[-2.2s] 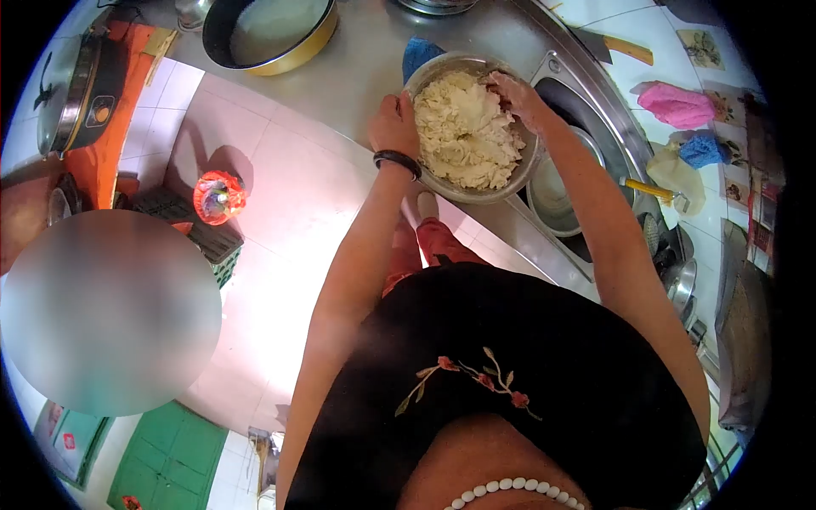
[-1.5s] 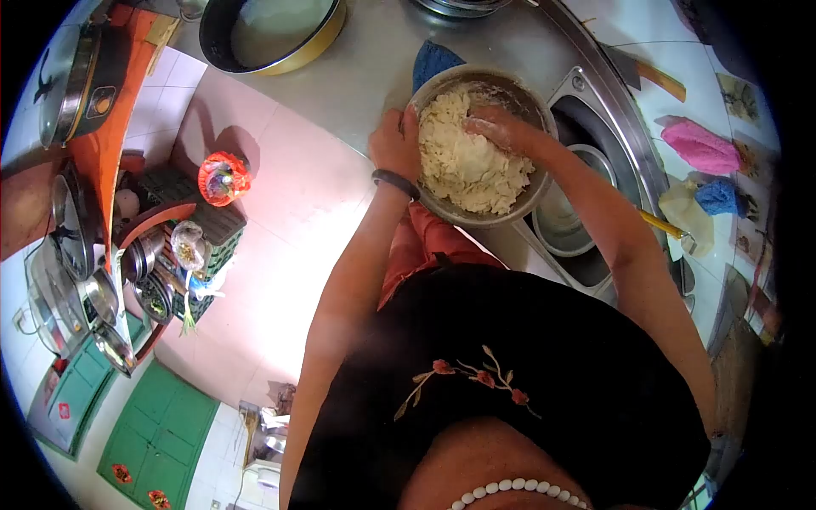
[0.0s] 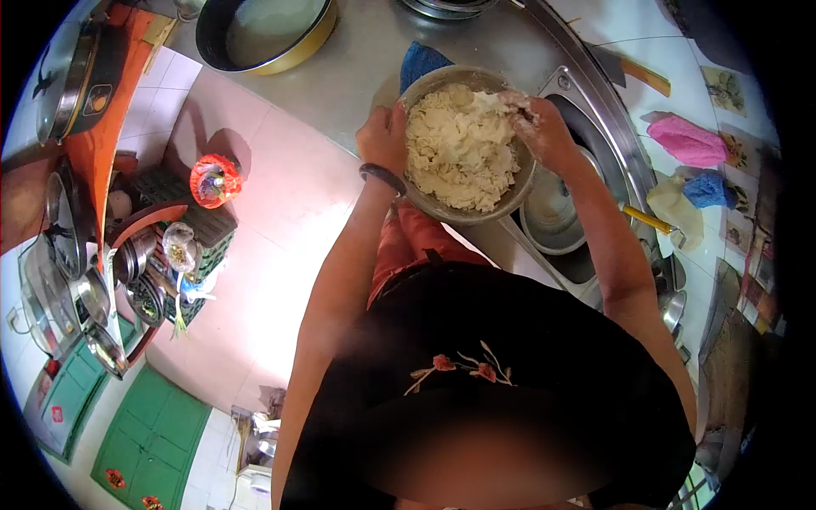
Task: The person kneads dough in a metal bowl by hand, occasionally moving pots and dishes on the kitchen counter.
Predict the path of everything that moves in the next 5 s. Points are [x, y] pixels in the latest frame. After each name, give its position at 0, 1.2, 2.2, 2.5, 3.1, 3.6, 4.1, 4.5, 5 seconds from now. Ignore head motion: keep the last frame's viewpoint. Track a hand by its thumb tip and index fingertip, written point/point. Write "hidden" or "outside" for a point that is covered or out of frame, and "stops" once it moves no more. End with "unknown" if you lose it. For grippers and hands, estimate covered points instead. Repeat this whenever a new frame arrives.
right hand: [505, 116]/[498, 99] [507, 114]/[512, 109] [449, 109]/[447, 108] [474, 142]/[468, 108] [473, 182]/[464, 144] [475, 171]/[457, 147] [478, 114]/[484, 92] [472, 190]/[460, 160] [480, 131]/[472, 99]

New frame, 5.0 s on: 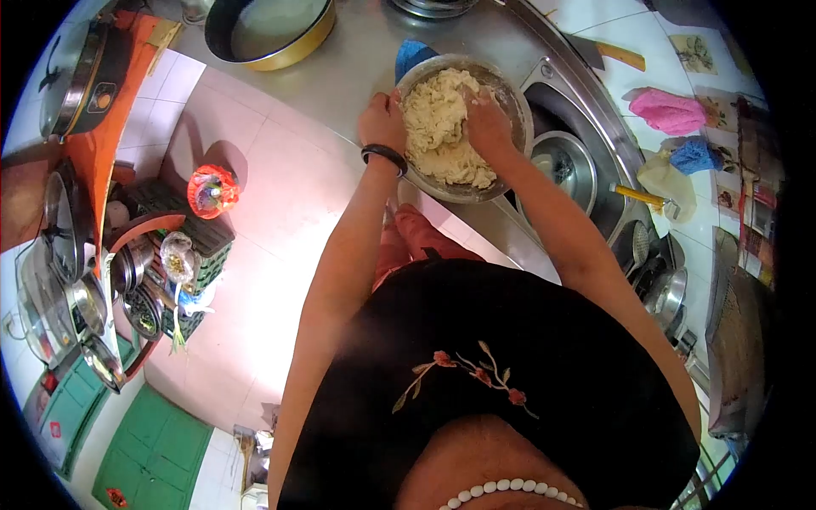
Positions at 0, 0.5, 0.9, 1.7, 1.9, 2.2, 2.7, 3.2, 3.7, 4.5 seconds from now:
left hand: [397, 92]/[391, 106] [393, 89]/[398, 107] [396, 92]/[391, 108] [395, 89]/[385, 107] [397, 92]/[385, 108] [399, 90]/[387, 107] [397, 90]/[388, 109] [396, 92]/[388, 110] [356, 96]/[348, 94] outside
right hand: [472, 115]/[462, 85] [444, 91]/[453, 74] [433, 158]/[426, 132] [449, 131]/[433, 111] [501, 138]/[495, 115] [478, 91]/[480, 80] [420, 112]/[429, 101] [473, 157]/[458, 129] [461, 121]/[455, 94] [456, 121]/[454, 90]

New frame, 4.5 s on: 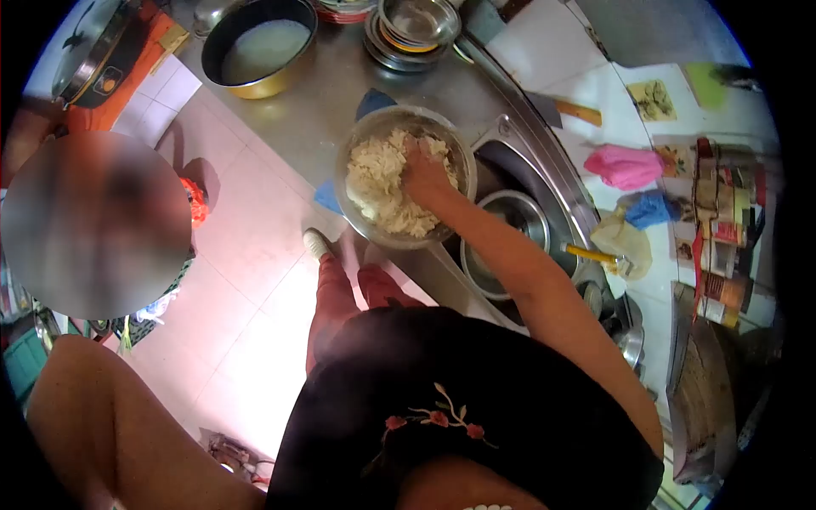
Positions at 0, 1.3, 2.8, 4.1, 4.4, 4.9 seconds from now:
right hand: [403, 170]/[406, 140] [404, 181]/[404, 153] [391, 166]/[371, 146] [392, 195]/[382, 185] [398, 135]/[395, 131] [363, 198]/[361, 176]

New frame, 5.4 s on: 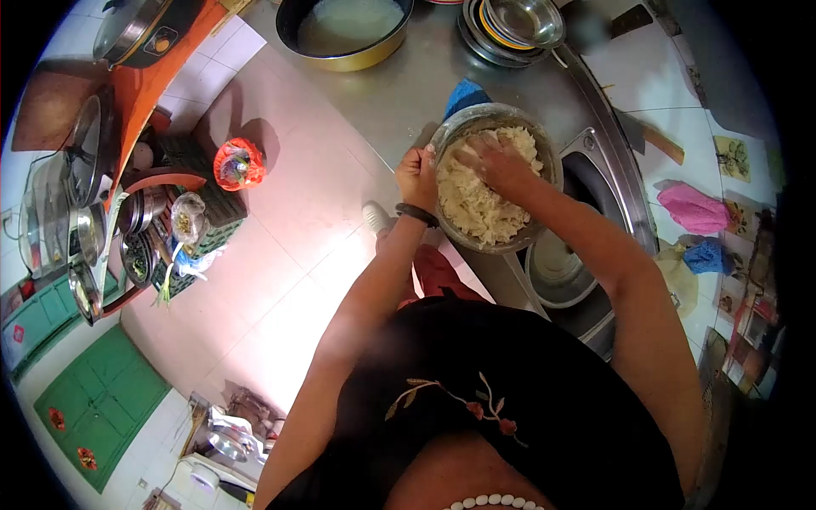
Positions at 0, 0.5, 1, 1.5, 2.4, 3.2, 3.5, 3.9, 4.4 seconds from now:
right hand: [483, 173]/[459, 154] [493, 198]/[480, 170] [481, 199]/[471, 191] [486, 174]/[479, 160] [508, 216]/[494, 193] [482, 178]/[467, 161] [500, 209]/[489, 186] [467, 182]/[463, 163] [459, 171]/[460, 155]

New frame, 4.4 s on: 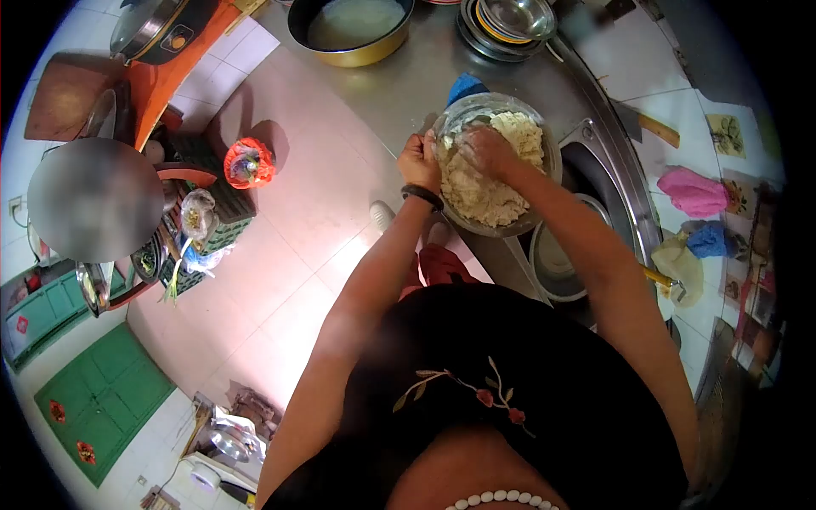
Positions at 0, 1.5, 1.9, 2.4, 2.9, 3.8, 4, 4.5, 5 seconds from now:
left hand: [429, 135]/[430, 151] [443, 139]/[428, 151] [441, 137]/[428, 151] [440, 136]/[431, 149] [443, 135]/[432, 148] outside outside outside outside
right hand: [460, 157]/[461, 142] [496, 198]/[486, 178] [515, 190]/[505, 180] [497, 180]/[487, 161] [479, 163]/[483, 152] [463, 167]/[469, 177] [460, 171]/[468, 176] [461, 164]/[469, 171] [462, 164]/[468, 171]

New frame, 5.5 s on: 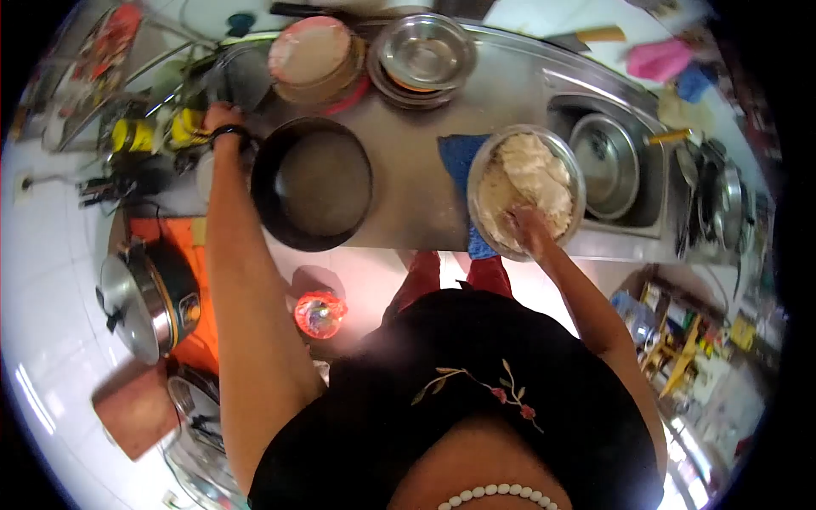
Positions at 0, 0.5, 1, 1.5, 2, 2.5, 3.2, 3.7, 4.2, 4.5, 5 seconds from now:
pink-rimmed floral bowl: [310, 50] [310, 50] [310, 50] [310, 50] [310, 50] [310, 50] [310, 50] [310, 50] [306, 51] [298, 52] [311, 124]
left hand: [238, 108]/[231, 108] [232, 113]/[224, 115] [228, 133]/[224, 128] [455, 248]/[456, 241] [489, 228]/[471, 213] [490, 228]/[477, 218] [437, 210]/[423, 194] [273, 65]/[265, 74] [271, 57]/[270, 68] [266, 65]/[265, 70] [261, 136]/[270, 145]
right hand: [510, 213]/[511, 207] [498, 204]/[492, 184] [514, 231]/[507, 221] [531, 248]/[517, 232] [503, 199]/[493, 183] [524, 237]/[506, 229] [522, 224]/[518, 220] [516, 226]/[505, 211] [514, 217]/[507, 210] [511, 216]/[508, 208] [518, 234]/[514, 221]

